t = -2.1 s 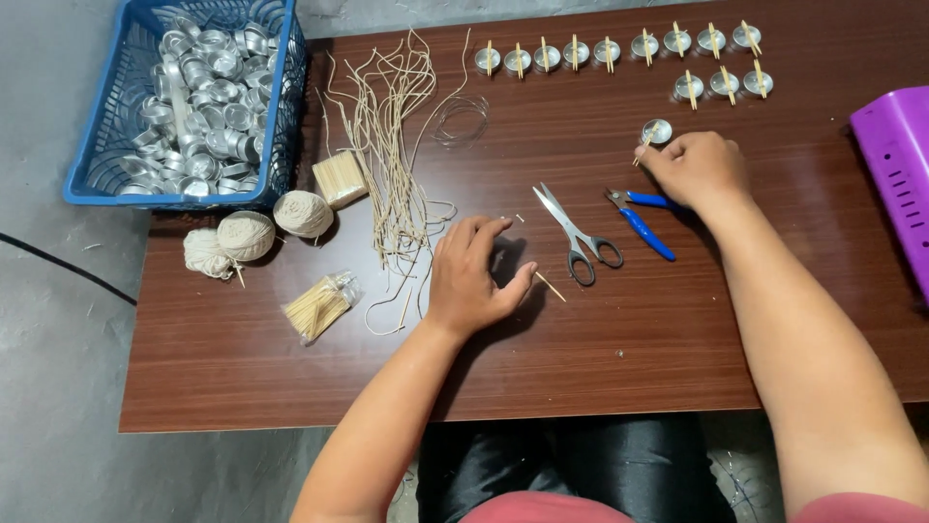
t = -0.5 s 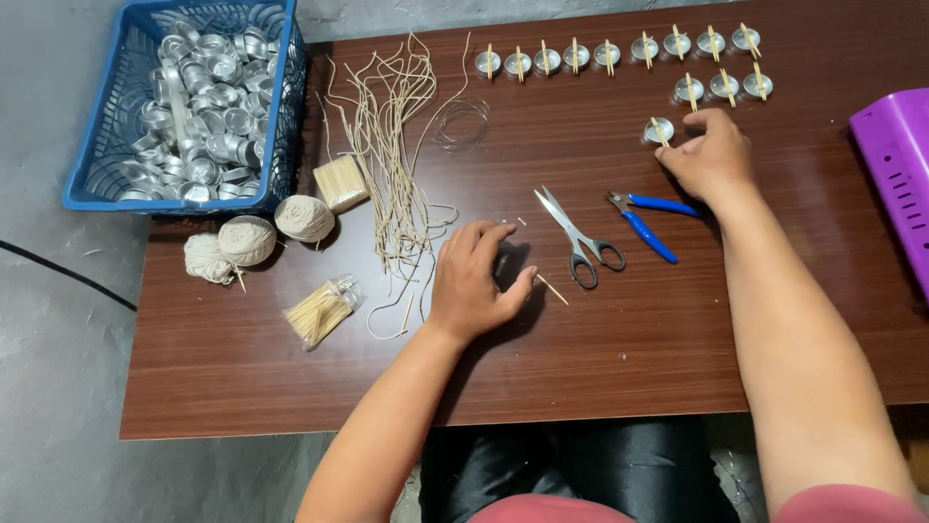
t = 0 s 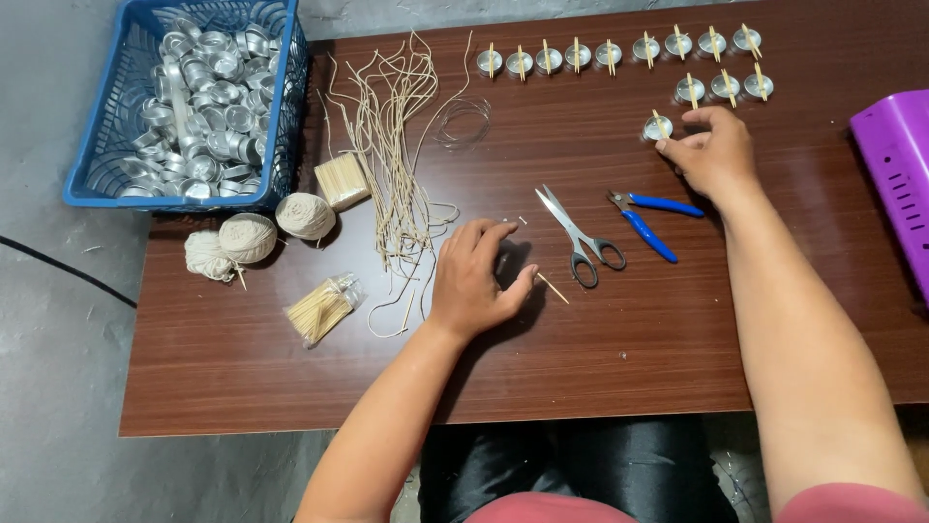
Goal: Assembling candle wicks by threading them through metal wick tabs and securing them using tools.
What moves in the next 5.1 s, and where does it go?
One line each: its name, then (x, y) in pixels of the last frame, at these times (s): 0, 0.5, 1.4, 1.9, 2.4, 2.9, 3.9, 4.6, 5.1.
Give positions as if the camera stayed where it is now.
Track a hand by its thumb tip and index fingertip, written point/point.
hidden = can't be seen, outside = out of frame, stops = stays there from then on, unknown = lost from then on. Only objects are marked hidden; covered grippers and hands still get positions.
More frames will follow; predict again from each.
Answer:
black-handled scissors: (578, 238) (578, 238) (576, 236) (603, 244) (614, 241) (749, 251) (763, 259) stops
blue-handled cutting pliers: (643, 215) (643, 215) (643, 215) (644, 211) (636, 203) (779, 228) (794, 248) stops
wooden toothpick: (552, 288) (552, 288) (552, 288) (552, 282) (548, 278) (539, 275) (531, 247) (532, 252) (537, 254)
left hand: (533, 269)/(514, 228) (533, 270)/(516, 228) (528, 288)/(534, 264) (530, 277)/(521, 277) (525, 285)/(518, 278) (524, 283)/(509, 278) (508, 251)/(507, 244) (503, 259)/(508, 256) (505, 261)/(510, 259)
right hand: (667, 145)/(688, 121) (656, 150)/(690, 121) (582, 275)/(577, 252) (595, 285)/(599, 258) (599, 258)/(614, 202) (733, 256)/(762, 215) (587, 286)/(589, 279) (768, 435)/(744, 445) (778, 457)/(754, 440)

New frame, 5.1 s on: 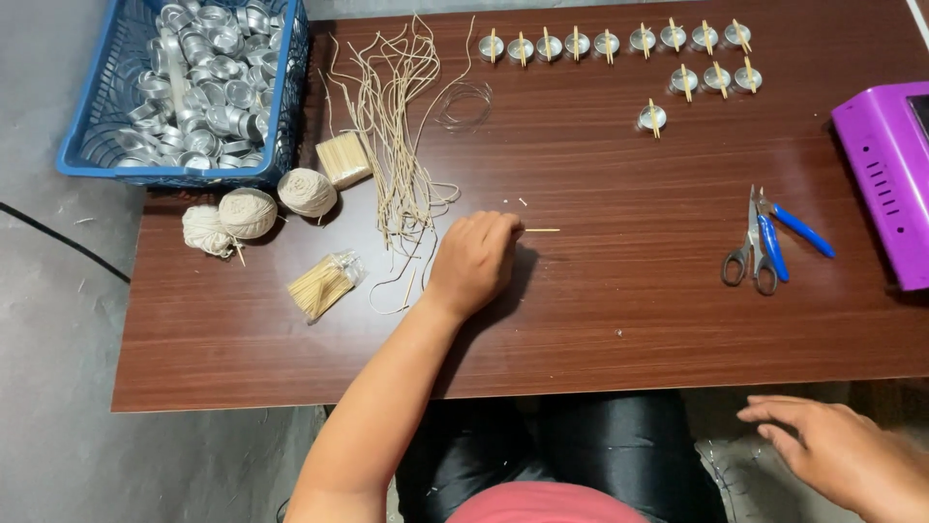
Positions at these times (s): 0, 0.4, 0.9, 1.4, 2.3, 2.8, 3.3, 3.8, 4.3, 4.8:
wooden toothpick: (540, 230) (535, 228) (541, 230) (528, 223) (534, 221) (530, 221) (540, 208) (536, 213) (557, 192) (561, 200)
wooden toothpick: (408, 289) (408, 289) (408, 289) (408, 289) (408, 289) (408, 289) (432, 262) (458, 233) (485, 203) (555, 199)
left hand: (508, 238)/(513, 236) (504, 238)/(509, 232) (513, 238)/(517, 234) (515, 231)/(518, 217) (518, 232)/(519, 212) (510, 227)/(509, 225) (400, 227)/(398, 226) (405, 283)/(395, 284) (490, 222)/(492, 210) (553, 210)/(548, 202)
right hand: (765, 429)/(741, 415) (622, 350)/(603, 328) (756, 376)/(757, 358) (537, 228)/(525, 220) (541, 218)/(535, 224) (542, 220)/(536, 215) (555, 208)/(551, 209) (550, 211)/(548, 211) (570, 193)/(568, 194) (557, 216)/(558, 214)

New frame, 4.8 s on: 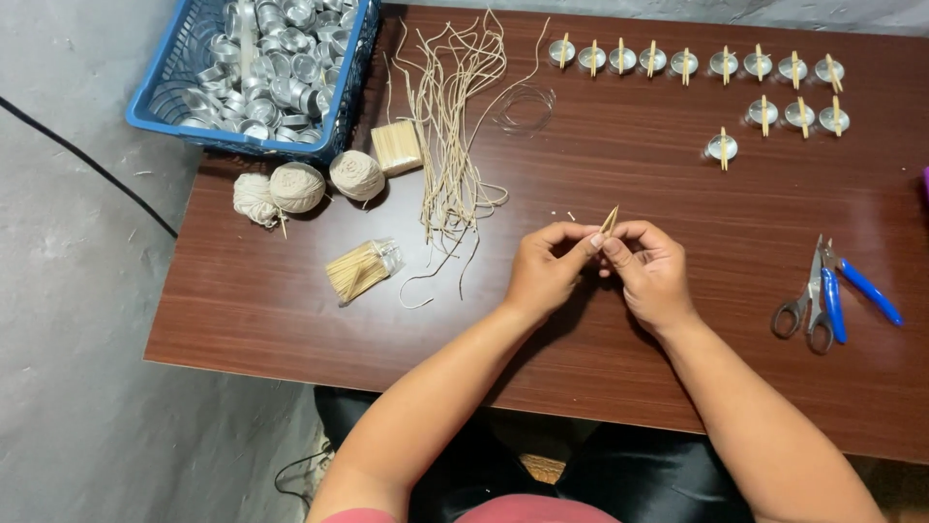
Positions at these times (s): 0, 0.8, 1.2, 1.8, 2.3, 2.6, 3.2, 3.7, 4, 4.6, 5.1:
wooden toothpick: (611, 224) (325, 200) (464, 198) (518, 226) (517, 227) (512, 226) (456, 191) (444, 186) (443, 184) (424, 177) (434, 188)
wooden toothpick: (605, 222) (324, 201) (463, 199) (518, 226) (517, 227) (512, 226) (455, 192) (442, 187) (441, 185) (422, 178) (431, 188)
cream wick string: (473, 137) (473, 137) (473, 137) (473, 137) (473, 137) (473, 137) (473, 137) (458, 127) (444, 134) (403, 61) (499, 65)
cream wick string: (476, 240) (451, 256) (479, 230) (534, 215) (534, 216) (522, 219) (479, 227) stops
left hand: (601, 233)/(597, 224) (327, 207)/(327, 193) (464, 196)/(474, 189) (512, 221)/(522, 217) (500, 220)/(515, 217) (499, 213)/(516, 205) (459, 189)/(454, 181) (440, 186)/(440, 182) (438, 185)/(437, 182) (451, 181)/(413, 146) (445, 178)/(441, 165)
right hand: (605, 240)/(605, 238) (468, 308)/(458, 280) (504, 244)/(497, 243) (589, 220)/(583, 214) (797, 280)/(814, 261) (717, 281)/(718, 265) (504, 150)/(497, 137) (472, 130)/(471, 136) (455, 140)/(457, 144) (434, 85)/(434, 89) (543, 55)/(539, 46)

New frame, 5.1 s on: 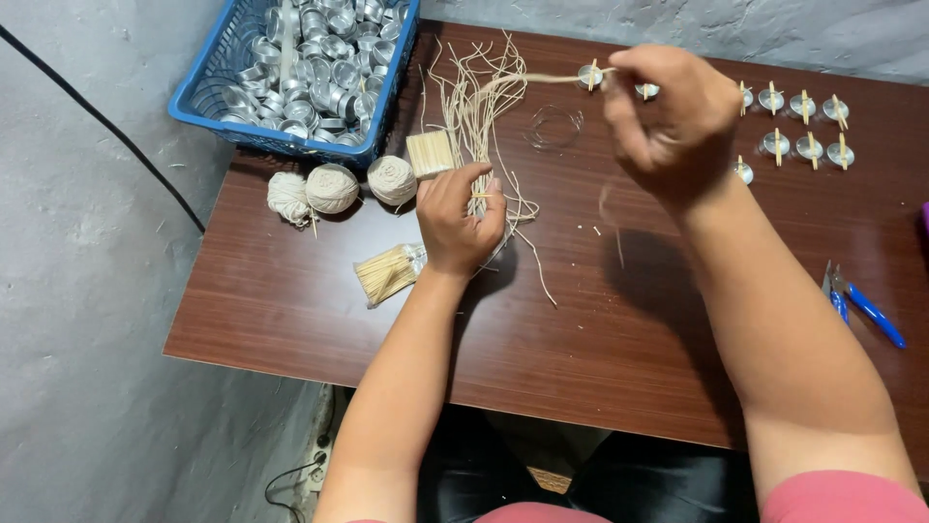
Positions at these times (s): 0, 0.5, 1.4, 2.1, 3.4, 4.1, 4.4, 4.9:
black-handled scissors: (827, 288) (827, 288) (827, 288) (827, 288) (824, 313) (754, 320) stops
blue-handled cutting pliers: (856, 305) (856, 305) (856, 305) (856, 305) (859, 306) (782, 300) (784, 299) (826, 295)
wooden toothpick: (480, 193) hidden hidden hidden (585, 267) stops
wooden toothpick: (480, 193) hidden hidden hidden (585, 267) stops
cream wick string: (607, 76) (636, 255) (717, 238) (611, 306) (634, 268) stops
left hand: (492, 184)/(490, 172) (619, 269)/(617, 295) (595, 261)/(573, 281) (608, 292)/(614, 269) (611, 277)/(602, 290) stops
right hand: (617, 72)/(616, 63) (646, 222)/(648, 221) (912, 197)/(918, 203) (696, 226)/(690, 224) (827, 333)/(859, 306) (764, 339)/(779, 321) (781, 331)/(792, 310) (786, 341)/(811, 319)

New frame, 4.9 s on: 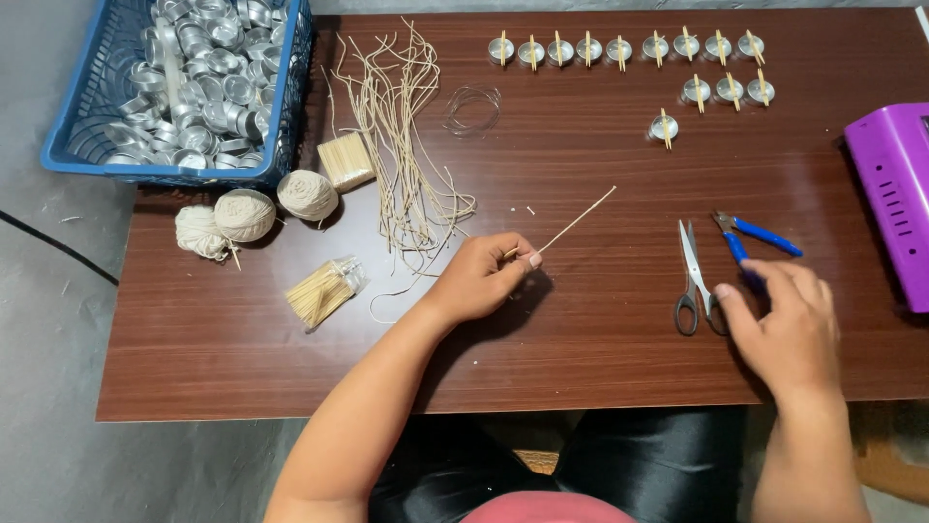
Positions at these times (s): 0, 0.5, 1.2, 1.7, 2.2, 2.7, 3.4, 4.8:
black-handled scissors: (695, 278) (677, 285) (675, 277) (650, 270) (609, 300) (604, 300) (598, 303) (595, 303)
cream wick string: (539, 253) (538, 254) (535, 252) (535, 249) (487, 295) (480, 296) (482, 296) (469, 307)
left hand: (536, 258)/(530, 273) (535, 260)/(531, 274) (534, 257)/(528, 272) (530, 255)/(534, 264) (536, 278)/(536, 290) (523, 275)/(527, 286) (532, 275)/(531, 285) (519, 275)/(520, 283)
right hand: (726, 292)/(748, 266) (693, 323)/(701, 287) (693, 306)/(677, 277) (643, 323)/(626, 275) (606, 344)/(590, 312) (598, 340)/(590, 318) (592, 343)/(585, 321) (591, 341)/(586, 333)

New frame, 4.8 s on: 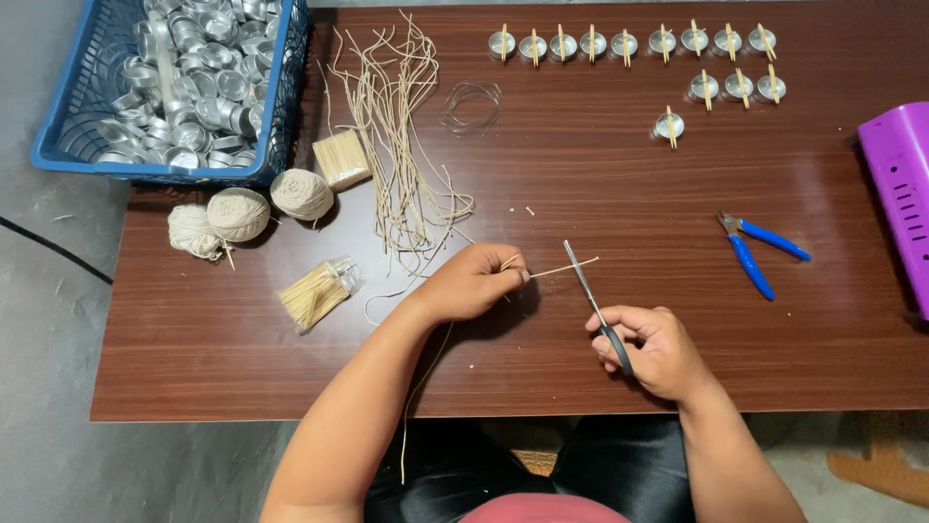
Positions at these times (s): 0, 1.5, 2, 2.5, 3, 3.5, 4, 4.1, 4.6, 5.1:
black-handled scissors: (595, 308) (587, 319) (588, 319) (587, 320) (586, 321) (594, 310) (585, 322) (585, 323) (630, 297) (680, 272)
wooden toothpick: (508, 261) (512, 264) (513, 266) (514, 264) (514, 264) (507, 259) (511, 262) (510, 261) (488, 243) (413, 212)
wooden toothpick: (508, 261) (512, 264) (513, 266) (514, 264) (514, 264) (507, 259) (511, 262) (510, 261) (488, 243) (413, 212)
cream wick string: (464, 311) (456, 328) (452, 329) (452, 329) (449, 330) (451, 327) (464, 327) (465, 326) (424, 299) (375, 288)
left hand: (516, 278)/(517, 287) (533, 281)/(531, 291) (530, 283)/(527, 292) (529, 282)/(524, 290) (525, 282)/(521, 287) (524, 275)/(525, 283) (541, 281)/(539, 291) (538, 281)/(537, 288) (502, 281)/(484, 243) (384, 243)/(393, 230)
right hand: (589, 347)/(585, 339) (581, 357)/(579, 349) (581, 356)/(580, 353) (583, 355)/(582, 355) (583, 354)/(581, 356) (587, 344)/(584, 339) (578, 361)/(580, 346) (578, 362)/(580, 347) (615, 329)/(600, 312) (664, 299)/(687, 280)

